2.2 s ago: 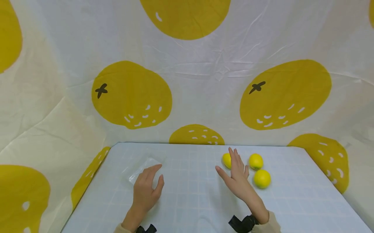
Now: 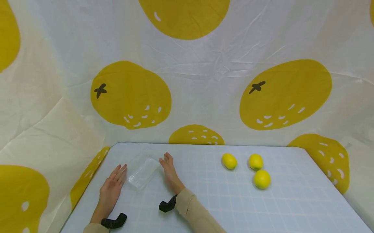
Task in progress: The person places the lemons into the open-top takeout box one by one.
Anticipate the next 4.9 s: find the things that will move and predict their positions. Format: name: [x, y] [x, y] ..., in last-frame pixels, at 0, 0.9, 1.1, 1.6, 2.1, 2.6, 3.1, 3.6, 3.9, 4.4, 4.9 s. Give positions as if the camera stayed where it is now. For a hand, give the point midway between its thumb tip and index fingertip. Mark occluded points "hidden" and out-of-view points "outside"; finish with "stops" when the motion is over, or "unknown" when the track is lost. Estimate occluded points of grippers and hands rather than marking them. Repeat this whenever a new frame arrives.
clear plastic takeout box: [143, 171] [146, 174] [149, 175] [157, 178] [165, 179] [173, 181] [187, 184] [196, 183] [200, 183] stops
left hand: [115, 170] [124, 171] [127, 172] [137, 174] [145, 177] [153, 181] [167, 184] [179, 186] [184, 185] [189, 185] [188, 184]
right hand: [162, 157] [165, 159] [167, 159] [175, 160] [182, 161] [190, 163] [202, 169] [209, 174] [213, 174] [216, 173] [224, 172]

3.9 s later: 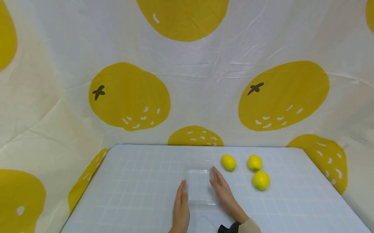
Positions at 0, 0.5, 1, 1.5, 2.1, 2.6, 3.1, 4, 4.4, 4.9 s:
yellow lemon: [228, 162] [228, 162] [228, 162] [228, 162] [228, 162] [226, 163] [223, 164] [219, 169] [219, 171] [226, 172]
left hand: [183, 187] [188, 187] [187, 186] [184, 182] [192, 189] [191, 188] unknown
right hand: [212, 175] [216, 174] [223, 173] [234, 169] [227, 159] [224, 162] [224, 165] [218, 170] [217, 172] [223, 172]

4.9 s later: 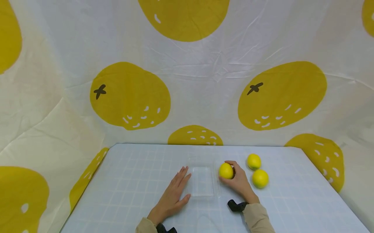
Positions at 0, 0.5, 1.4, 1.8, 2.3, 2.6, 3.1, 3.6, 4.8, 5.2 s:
yellow lemon: [226, 171] [229, 162] [202, 168] [199, 170] stops
right hand: [223, 171] [226, 161] [197, 168] [194, 171] [196, 173] [195, 175] [193, 175] [196, 173] [225, 158] [253, 159]

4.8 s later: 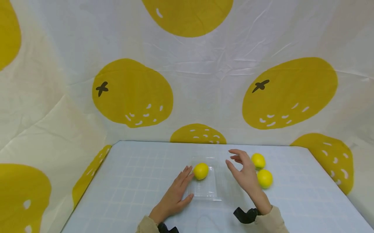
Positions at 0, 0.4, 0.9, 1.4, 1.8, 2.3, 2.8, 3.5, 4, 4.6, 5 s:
yellow lemon: [265, 179] [265, 179] [265, 179] [264, 179] [263, 181] [258, 183] [249, 174] [221, 169] [213, 174] [211, 176] [210, 179]
right hand: [228, 158] [257, 159] [265, 162] [263, 174] [258, 179] [253, 180] [244, 172] [215, 167] [206, 173] [204, 177] [205, 179]

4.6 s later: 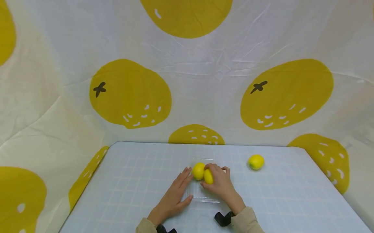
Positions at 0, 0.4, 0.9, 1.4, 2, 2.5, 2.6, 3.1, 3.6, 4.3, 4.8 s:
right hand: [203, 178] [203, 180] [204, 182] [205, 183] [208, 175] [235, 157] [240, 155] [259, 154] [255, 160] [255, 163] [257, 162]

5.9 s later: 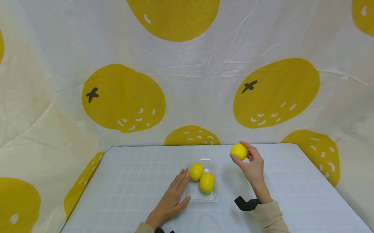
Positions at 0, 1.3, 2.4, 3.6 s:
yellow lemon: [239, 152] [198, 185] [196, 190] [197, 190]
right hand: [237, 150] [194, 188] [191, 191] [191, 190]

